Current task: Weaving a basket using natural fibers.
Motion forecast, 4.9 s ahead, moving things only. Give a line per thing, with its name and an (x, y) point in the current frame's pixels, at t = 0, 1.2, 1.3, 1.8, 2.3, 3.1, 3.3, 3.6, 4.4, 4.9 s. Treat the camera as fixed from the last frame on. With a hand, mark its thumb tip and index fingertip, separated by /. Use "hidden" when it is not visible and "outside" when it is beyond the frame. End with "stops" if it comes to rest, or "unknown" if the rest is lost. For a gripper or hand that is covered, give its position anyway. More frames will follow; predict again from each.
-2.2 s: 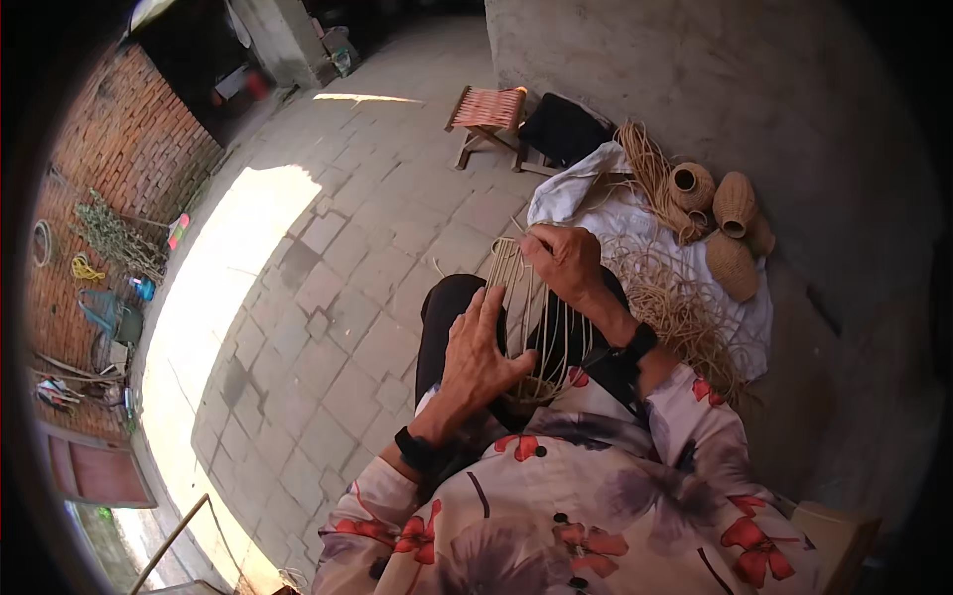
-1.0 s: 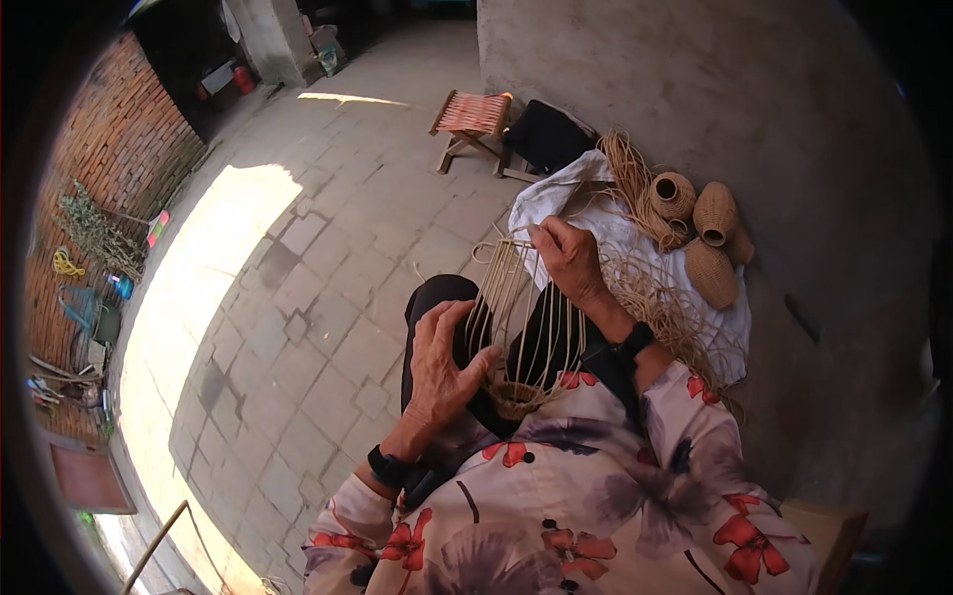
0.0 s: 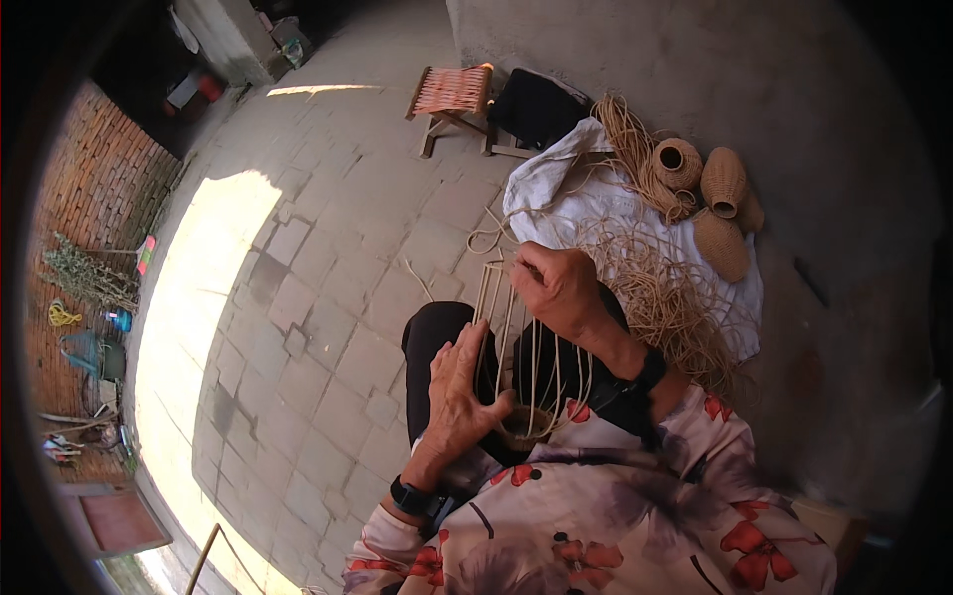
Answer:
left hand: (510, 398)/(481, 324) (538, 401)/(489, 321) (510, 389)/(449, 318) (538, 408)/(479, 326) (515, 385)/(450, 317) (488, 388)/(486, 366) (490, 385)/(486, 367) (480, 353)/(461, 323) (492, 377)/(491, 351) (502, 370)/(498, 339)
right hand: (514, 266)/(526, 271) (515, 260)/(526, 264) (514, 260)/(527, 264) (506, 257)/(515, 261) (525, 262)/(533, 266) (556, 329)/(565, 315) (529, 405)/(529, 394) (508, 424)/(511, 410) (507, 461)/(519, 434) (519, 449)/(536, 430)

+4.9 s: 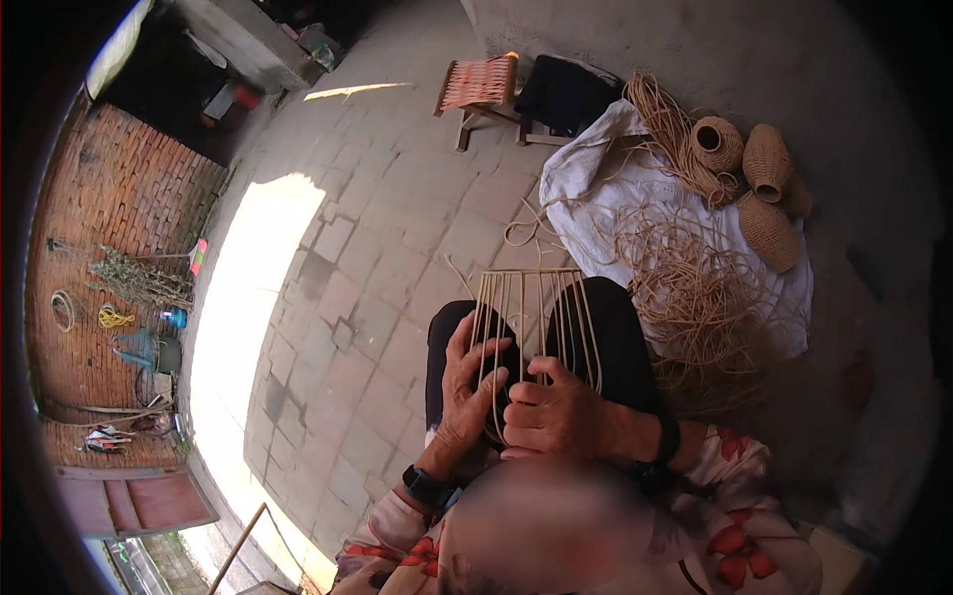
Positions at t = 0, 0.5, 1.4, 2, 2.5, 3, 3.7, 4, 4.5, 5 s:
ribbed basket frame with woven neck: (536, 354) (531, 378) (528, 375) (532, 379) (536, 371) (536, 368) (541, 356) (547, 366) (568, 383) (625, 342)
left hand: (506, 374)/(504, 343) (476, 361)/(488, 329) (479, 356)/(494, 333) (466, 383)/(466, 367) (563, 423)/(559, 397) (548, 421)/(544, 399) (459, 360)/(464, 344) (460, 368)/(473, 356) (484, 391)/(500, 365) (501, 371)/(510, 360)
right hand: (512, 454)/(529, 438) (545, 277)/(545, 253) (546, 264)/(545, 240) (493, 271)/(496, 267) (505, 274)/(507, 279) (503, 271)/(509, 280) (577, 230)/(574, 260) (585, 238)/(579, 255) (554, 240)/(564, 250) (662, 212)/(661, 236)

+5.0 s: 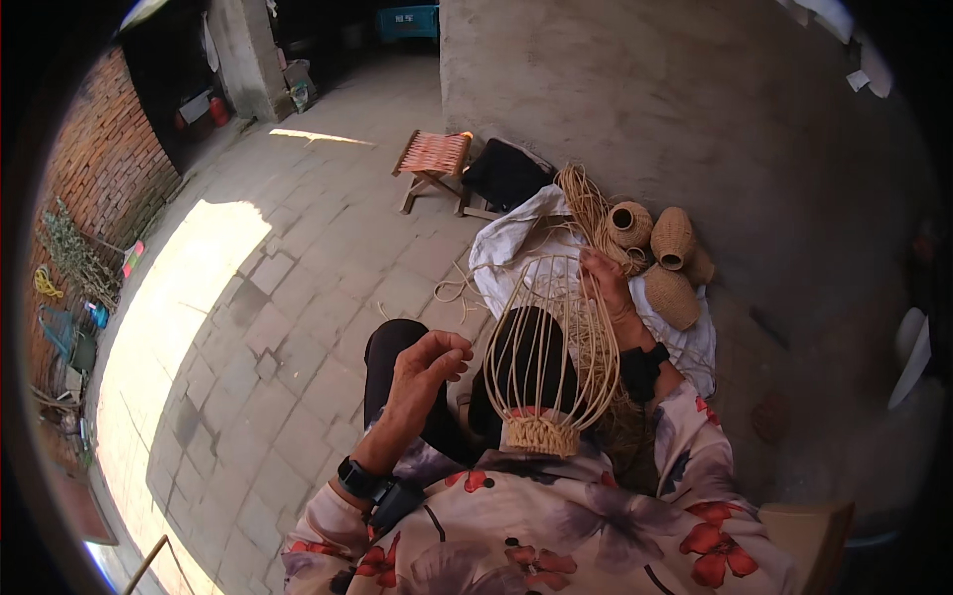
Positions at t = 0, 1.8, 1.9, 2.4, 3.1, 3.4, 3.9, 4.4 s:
ribbed basket frame with woven neck: (552, 357) (490, 359) (487, 363) (478, 374) (470, 392) (466, 396) (481, 405) (489, 398)
left hand: (459, 354)/(466, 348) (435, 390)/(440, 383) (432, 396)/(438, 386) (421, 404)/(418, 400) (460, 386)/(434, 393) (448, 345)/(427, 368) (421, 341)/(452, 354) (452, 372)/(467, 378)
right hand: (584, 253)/(583, 272) (525, 282)/(523, 283) (517, 285)/(515, 286) (488, 291)/(485, 289) (475, 318)/(466, 320) (452, 296)/(444, 304) (467, 331)/(454, 337) (465, 337)/(458, 344)

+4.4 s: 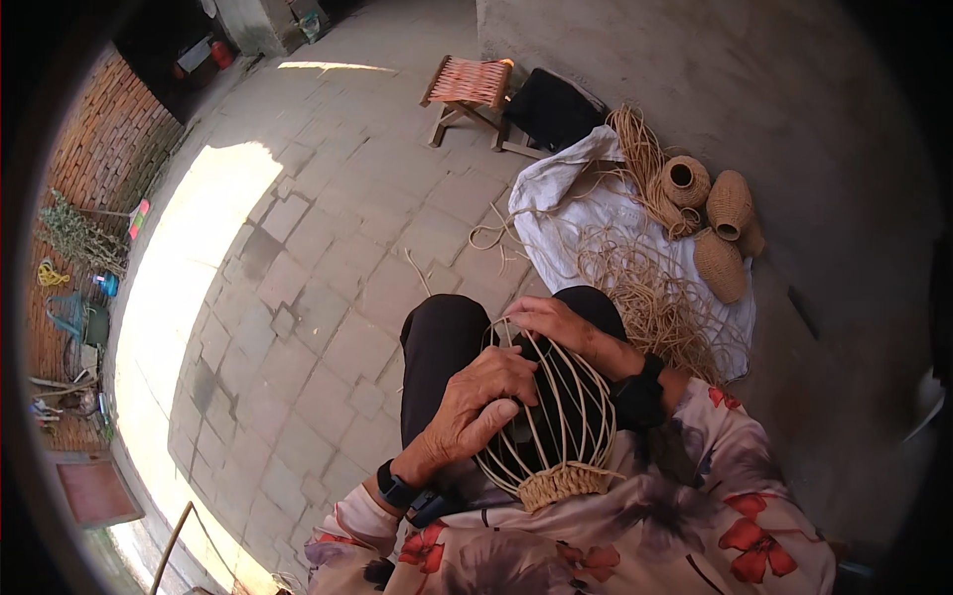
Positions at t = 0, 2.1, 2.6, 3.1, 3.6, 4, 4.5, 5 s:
ribbed basket frame with woven neck: (548, 411) (558, 380) (560, 382) (553, 384) (540, 382) (522, 381) stops
left hand: (518, 408)/(530, 401) (463, 356)/(469, 332) (475, 384)/(488, 357) (466, 400)/(490, 365) (471, 383)/(486, 368) (524, 264)/(514, 249) (511, 265)/(510, 284) (522, 277)/(518, 299)
right hand: (517, 322)/(506, 325) (581, 258)/(573, 270) (599, 257)/(589, 272) (596, 263)/(590, 274) (571, 269)/(565, 278) (543, 273)/(537, 281) (542, 392)/(533, 383) (537, 442)/(542, 425)

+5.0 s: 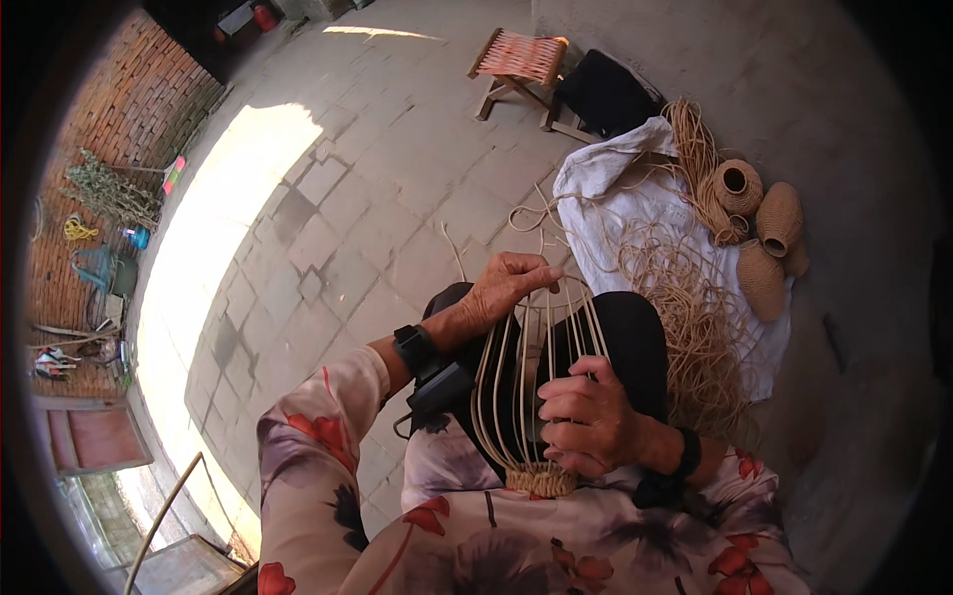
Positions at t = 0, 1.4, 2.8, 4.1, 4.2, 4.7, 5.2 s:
ribbed basket frame with woven neck: (542, 381) (561, 389) (562, 388) (559, 320) (555, 324) (547, 383) (546, 373)
tan fiber strand: hidden hidden hidden hidden hidden (760, 361) (618, 443)
left hand: (558, 272)/(552, 294) (596, 273)/(585, 289) (586, 276)/(582, 289) (526, 301)/(500, 304) (526, 306)/(500, 309) (529, 388)/(515, 379) (605, 456)/(619, 446)
right hand: (548, 453)/(556, 436) (562, 458)/(562, 446) (550, 477)/(555, 454) (657, 365)/(656, 372) (658, 363)/(653, 370) (797, 311)/(785, 307) (614, 464)/(626, 444)

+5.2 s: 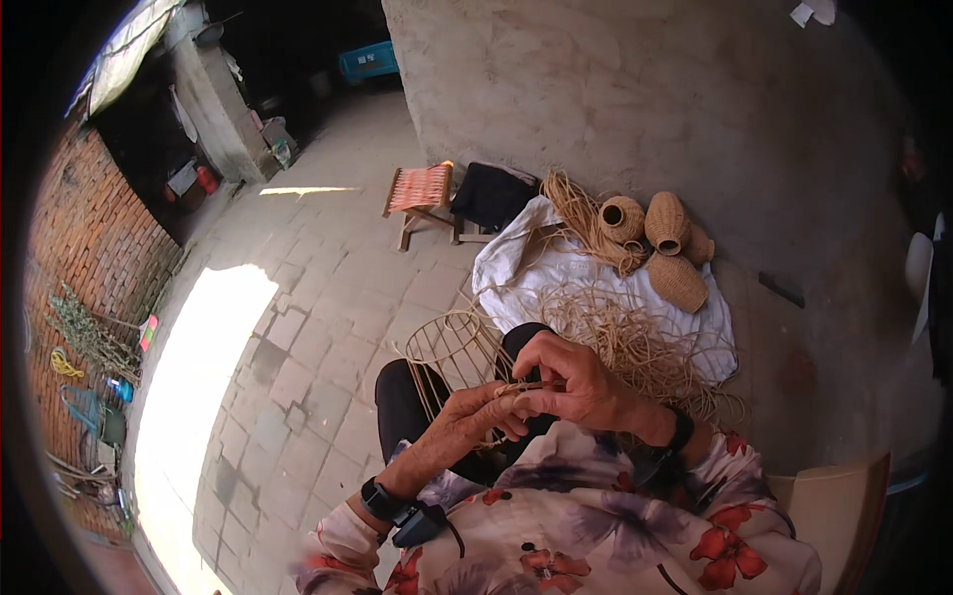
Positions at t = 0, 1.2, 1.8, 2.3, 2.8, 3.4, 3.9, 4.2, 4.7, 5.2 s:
tan fiber strand: (517, 390) (461, 332) (444, 371) (492, 409) (497, 420) (494, 372) (471, 397) (468, 379) (464, 360) (475, 372)
left hand: (506, 397)/(523, 396) (414, 362)/(422, 379) (315, 386)/(323, 404) (459, 429)/(467, 433) (458, 430)/(460, 433) (432, 378)/(434, 379) (420, 356)/(420, 351) (442, 351)/(442, 352) (451, 358)/(452, 348) (453, 361)/(463, 351)
right hand: (522, 406)/(526, 392) (508, 350)/(497, 289) (703, 289)/(706, 287) (530, 405)/(522, 404) (534, 399)/(524, 380) (513, 378)/(522, 378) (472, 399)/(484, 399) (476, 382)/(482, 384) (468, 371)/(479, 373) (492, 382)/(496, 378)

